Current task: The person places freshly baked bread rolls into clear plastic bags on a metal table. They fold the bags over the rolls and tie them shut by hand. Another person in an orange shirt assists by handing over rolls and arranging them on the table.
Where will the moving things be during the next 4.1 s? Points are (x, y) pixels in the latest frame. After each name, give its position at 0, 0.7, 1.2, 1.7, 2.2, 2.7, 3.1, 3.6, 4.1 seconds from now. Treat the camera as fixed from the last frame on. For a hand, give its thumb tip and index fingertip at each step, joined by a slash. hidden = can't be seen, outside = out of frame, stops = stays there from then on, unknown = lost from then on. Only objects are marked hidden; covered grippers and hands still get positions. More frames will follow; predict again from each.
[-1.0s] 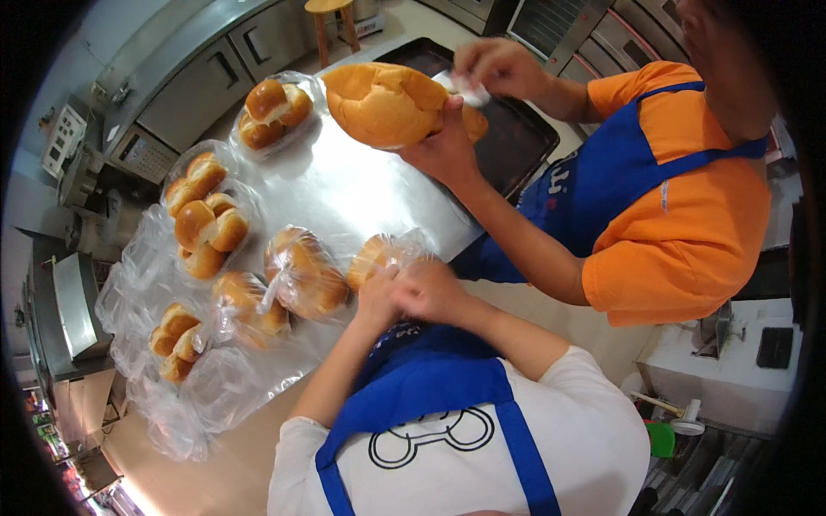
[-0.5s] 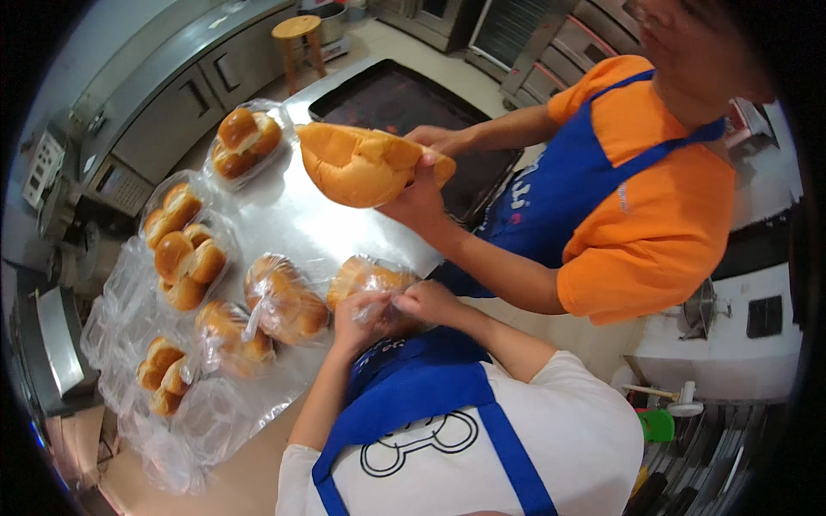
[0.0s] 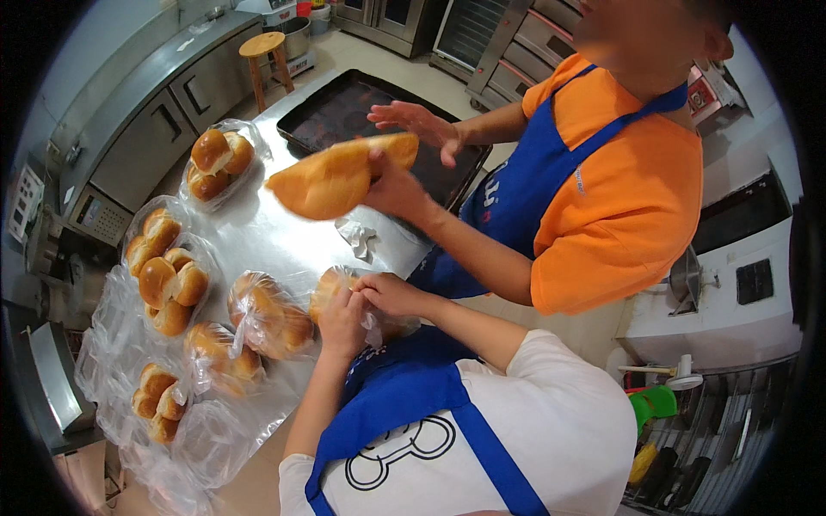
clear plastic bag of bread rolls: (348, 303) (356, 296) (340, 256) stops
clear plastic bag of bread rolls: (172, 290) (172, 290) (172, 290) (172, 290) (182, 291) (143, 296) (133, 312) (266, 389) (292, 389)
left hand: (362, 308)/(362, 300) (348, 301)/(354, 302) (315, 271)/(310, 258) (167, 355)/(163, 350) (167, 336)/(170, 337) (111, 307)/(118, 298) (63, 390)/(67, 373) (269, 470)/(281, 467) (285, 461)/(270, 454)
right hand: (362, 294)/(355, 296) (373, 278)/(373, 274) (345, 232)/(345, 228) (202, 241)/(199, 242) (214, 253)/(222, 252) (144, 227)/(143, 231) (159, 129)/(132, 153) (364, 283)/(344, 278) (429, 326)/(377, 288)

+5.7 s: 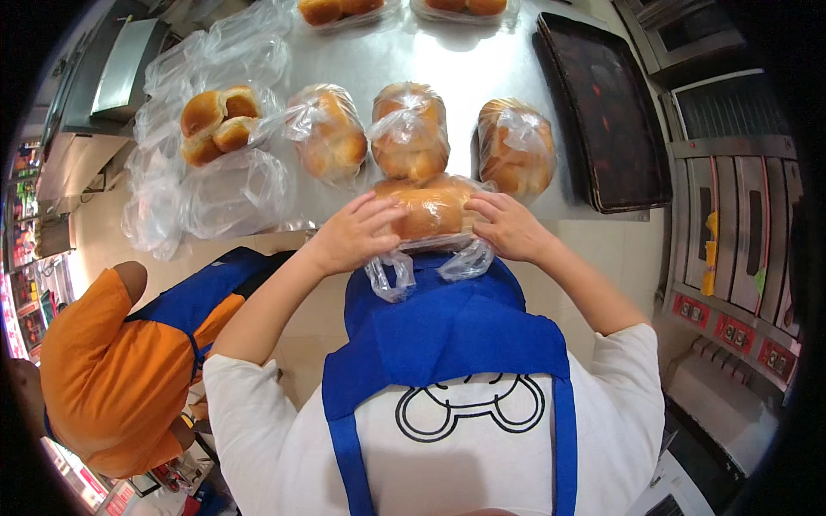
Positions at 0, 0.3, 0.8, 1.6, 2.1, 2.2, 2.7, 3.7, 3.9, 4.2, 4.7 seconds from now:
clear plastic bag of bread rolls: (429, 213) (428, 221) (421, 214) (419, 220) (424, 217) (432, 215) (434, 214) (412, 224) (401, 226) (403, 221) (406, 221)
left hand: (380, 244)/(392, 234) (385, 280)/(390, 275) (381, 193)/(384, 212) (424, 209)/(429, 214) (453, 216)/(448, 200) (452, 212)/(449, 199) (439, 187)/(437, 191) (423, 206)/(418, 207) (415, 212)/(410, 214) (397, 221)/(391, 219) (430, 199)/(430, 190)
right hand: (480, 236)/(477, 225) (489, 264)/(482, 256) (461, 196)/(462, 187) (435, 206)/(409, 187) (426, 216)/(431, 177) (394, 256)/(379, 225) (451, 208)/(458, 210) (424, 195)/(414, 192) (420, 173)/(414, 173) (454, 167)/(450, 170) (476, 161)/(469, 160)

